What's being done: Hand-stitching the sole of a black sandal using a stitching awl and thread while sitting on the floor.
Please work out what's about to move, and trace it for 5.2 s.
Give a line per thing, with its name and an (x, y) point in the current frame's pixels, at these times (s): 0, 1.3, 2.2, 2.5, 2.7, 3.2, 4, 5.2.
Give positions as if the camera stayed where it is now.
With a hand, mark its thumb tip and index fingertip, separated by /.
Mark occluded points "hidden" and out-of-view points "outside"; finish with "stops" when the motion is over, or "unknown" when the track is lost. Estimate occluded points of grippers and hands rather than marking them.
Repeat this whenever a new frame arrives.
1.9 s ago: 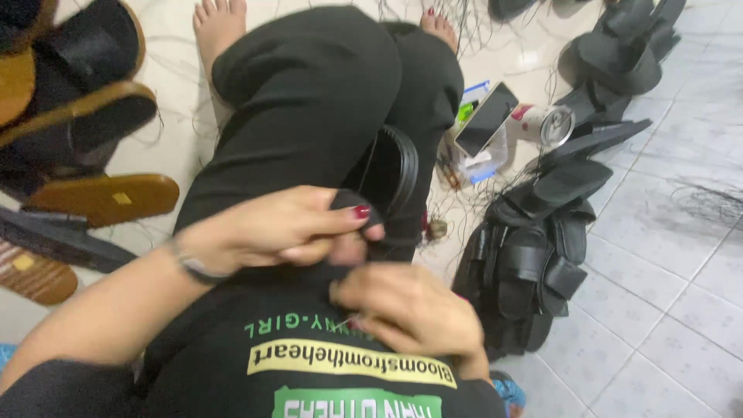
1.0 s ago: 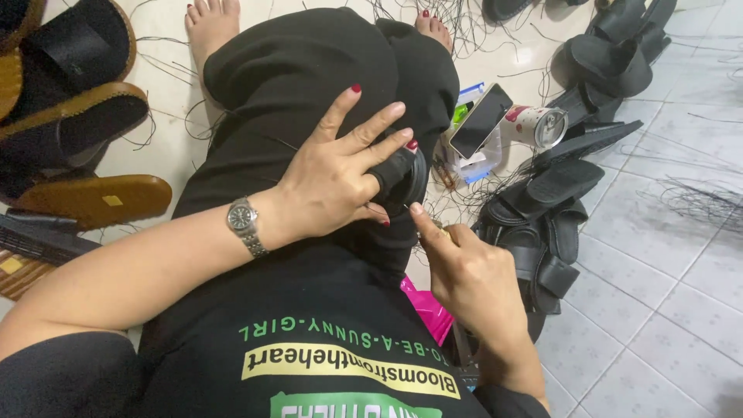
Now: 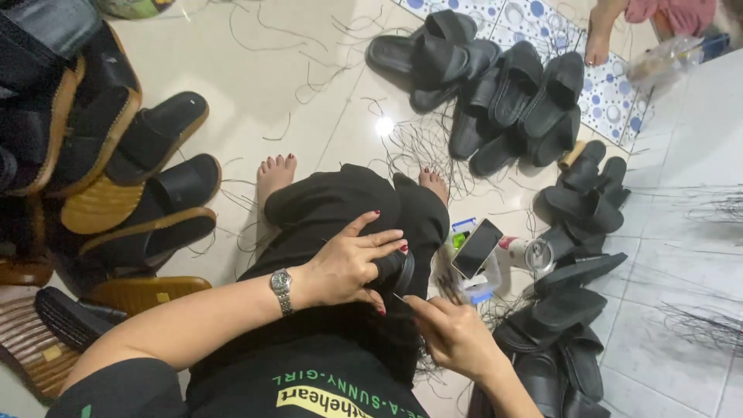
stitching awl with wooden handle: (409, 303) (408, 303) (462, 352) (448, 347) (441, 344) (464, 323) (550, 335) (432, 271)
black sandal being stitched: (398, 272) (398, 268) (399, 267) (401, 269) (400, 272) (405, 273) (385, 262) (396, 261)
black stitching thread: hidden (389, 290) (408, 314) (404, 317) (399, 319) (410, 298) (353, 257) hidden
left hand: (380, 310)/(371, 275) (372, 317)/(369, 316) (386, 302)/(393, 275) (394, 303)/(389, 284) (383, 301)/(394, 268) (382, 291)/(396, 262) (256, 199)/(252, 184) (353, 268)/(347, 276)
right hand: (423, 323)/(408, 299) (418, 319)/(416, 296) (435, 355)/(438, 317) (413, 335)/(415, 328) (408, 342)/(416, 325) (439, 324)/(445, 328) (559, 309)/(560, 323) (416, 256)/(424, 249)

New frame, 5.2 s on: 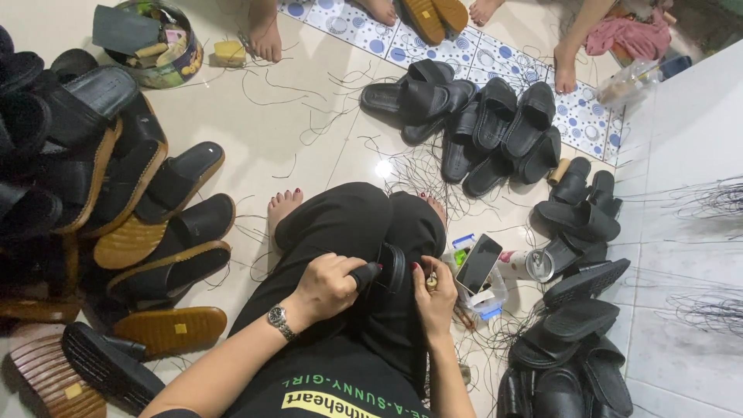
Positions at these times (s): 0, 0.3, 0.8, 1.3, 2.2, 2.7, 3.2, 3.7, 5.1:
stitching awl with wooden handle: (431, 280) (432, 280) (439, 277) (400, 274) (415, 321) (414, 311) (457, 326) (417, 312) (406, 305)
black sandal being stitched: (392, 268) (392, 269) (389, 268) (379, 257) (388, 272) (388, 272) (388, 272) (388, 272) (396, 274)
black stitching thread: hidden hidden hidden (330, 258) (387, 296) (386, 281) (343, 289) (379, 299) hidden
left hand: (352, 278)/(347, 287) (353, 279)/(347, 285) (384, 314)/(353, 293) (384, 303)/(358, 307) (376, 267)/(381, 286) (376, 260)/(385, 277) (291, 265)/(289, 279) (366, 309)/(337, 285) (396, 310)/(375, 293)
right hand: (414, 267)/(422, 259) (414, 266)/(421, 258) (416, 262)/(422, 250) (392, 264)/(396, 242) (392, 306)/(390, 316) (394, 299)/(393, 310) (434, 320)/(438, 304) (430, 330)/(410, 298) (422, 323)/(410, 300)

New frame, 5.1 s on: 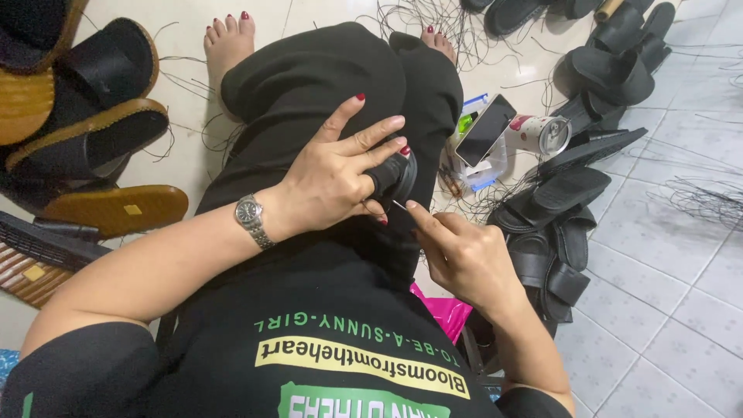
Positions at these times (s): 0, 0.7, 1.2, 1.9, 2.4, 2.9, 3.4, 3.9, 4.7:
stitching awl with wooden handle: (406, 209) (412, 218) (418, 235) (422, 249) (431, 234) (556, 253) (403, 187) (424, 226) (403, 288)
black sandal being stitched: (398, 176) (397, 181) (397, 181) (387, 186) (383, 188) (383, 188) (379, 177) (386, 169) (386, 169)
black stitching thread: hidden (397, 228) (404, 228) (390, 243) (382, 227) (311, 174) (295, 171) (373, 215) (371, 247)
left hand: (392, 214)/(364, 189) (368, 253)/(375, 238) (376, 234)/(387, 214) (367, 222)/(371, 199) (352, 228)/(344, 223) (178, 118)/(164, 95) (377, 219)/(350, 219) (363, 217)/(317, 222) (361, 190)/(371, 209)
right hand: (425, 231)/(413, 205) (421, 241)/(414, 216) (451, 273)/(422, 232) (394, 257)/(394, 255) (415, 243)/(398, 235) (578, 234)/(572, 232) (390, 177)/(394, 145) (388, 218)/(394, 205) (375, 276)/(370, 272)

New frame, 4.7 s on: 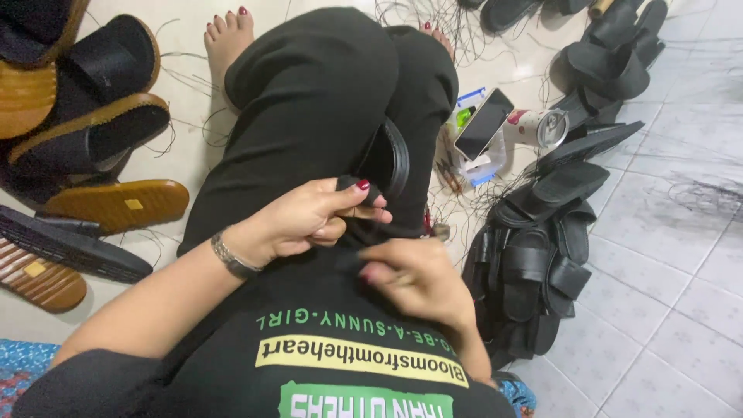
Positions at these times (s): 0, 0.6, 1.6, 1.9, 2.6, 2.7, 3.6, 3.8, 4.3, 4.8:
stitching awl with wooden handle: (401, 279) (410, 209) (408, 209) (417, 214) (420, 213) (420, 212) (413, 201) (430, 217) (415, 203) (405, 199)
black sandal being stitched: (387, 160) (387, 160) (393, 172) (398, 168) stops
black stitching thread: (369, 235) (358, 199) (358, 199) (358, 199) (358, 199) hidden hidden hidden hidden hidden
left hand: (360, 185)/(370, 203) (346, 202)/(321, 145) (379, 205)/(363, 182) (384, 199)/(369, 180) (387, 197)/(371, 177) (388, 195)/(376, 174) (385, 196)/(370, 172) (386, 195)/(368, 173) (382, 196)/(369, 170) (380, 199)/(365, 174)
right hand: (373, 267)/(368, 264) (425, 232)/(403, 198) (426, 243)/(409, 199) (430, 239)/(414, 194) (429, 229)/(416, 190) (430, 234)/(419, 186) (426, 232)/(409, 194) (431, 228)/(410, 188) (426, 227)/(405, 192) (416, 217)/(412, 192)

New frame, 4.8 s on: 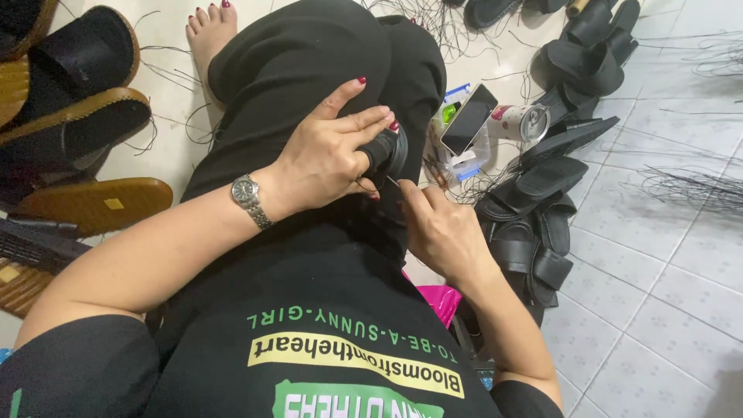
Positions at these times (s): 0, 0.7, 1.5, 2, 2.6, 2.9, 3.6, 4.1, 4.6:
stitching awl with wooden handle: (398, 186) (395, 173) (435, 220) (437, 228) (370, 227) (675, 258) (422, 200) (460, 294) (431, 195)
black stitching thread: hidden hidden (406, 204) (392, 212) (369, 188) (328, 147) (257, 128) (370, 177) (366, 177)
left hand: (373, 186)/(357, 161) (376, 182)/(348, 156) (372, 204)/(380, 186) (379, 194)/(381, 165) (370, 174)/(344, 193) (155, 46)/(107, 86) (367, 148)/(336, 171) (326, 149)/(277, 172) (367, 193)/(342, 141)
right hand: (409, 203)/(405, 178) (412, 191)/(408, 161) (460, 258)/(426, 213) (401, 238)/(406, 237) (372, 193)/(364, 188) (661, 226)/(663, 233) (388, 182)/(390, 196) (425, 278)/(402, 257) (429, 208)/(407, 174)

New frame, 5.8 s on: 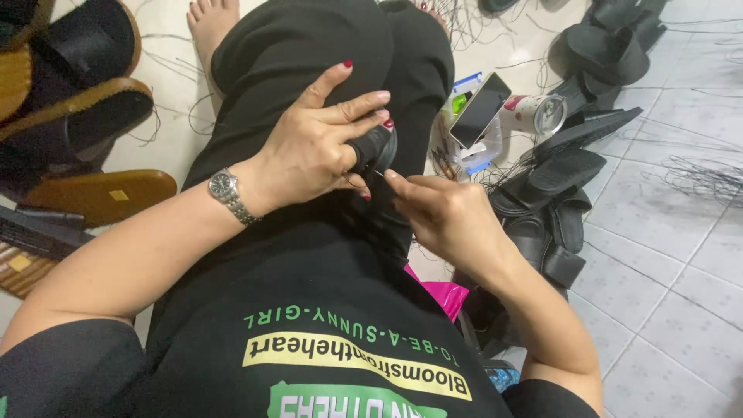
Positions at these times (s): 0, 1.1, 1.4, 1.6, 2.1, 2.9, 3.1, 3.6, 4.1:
black sandal being stitched: (380, 149) (377, 134) stops
black stitching thread: hidden (326, 150) (357, 156) (352, 148) (327, 146) (333, 151) (329, 149) (334, 158) (362, 169)
left hand: (371, 181)/(351, 159) (274, 166)/(258, 154) (347, 187)/(334, 179) (342, 180)/(323, 183) (346, 191)/(311, 197) (341, 194)/(311, 198) (339, 194)/(312, 195) (310, 207)/(305, 203) (335, 188)/(354, 176)
right hand: (406, 203)/(390, 179) (396, 186)/(403, 162) (396, 187)/(402, 172) (396, 192)/(400, 174) (390, 193)/(394, 174) (398, 201)/(399, 180) stops

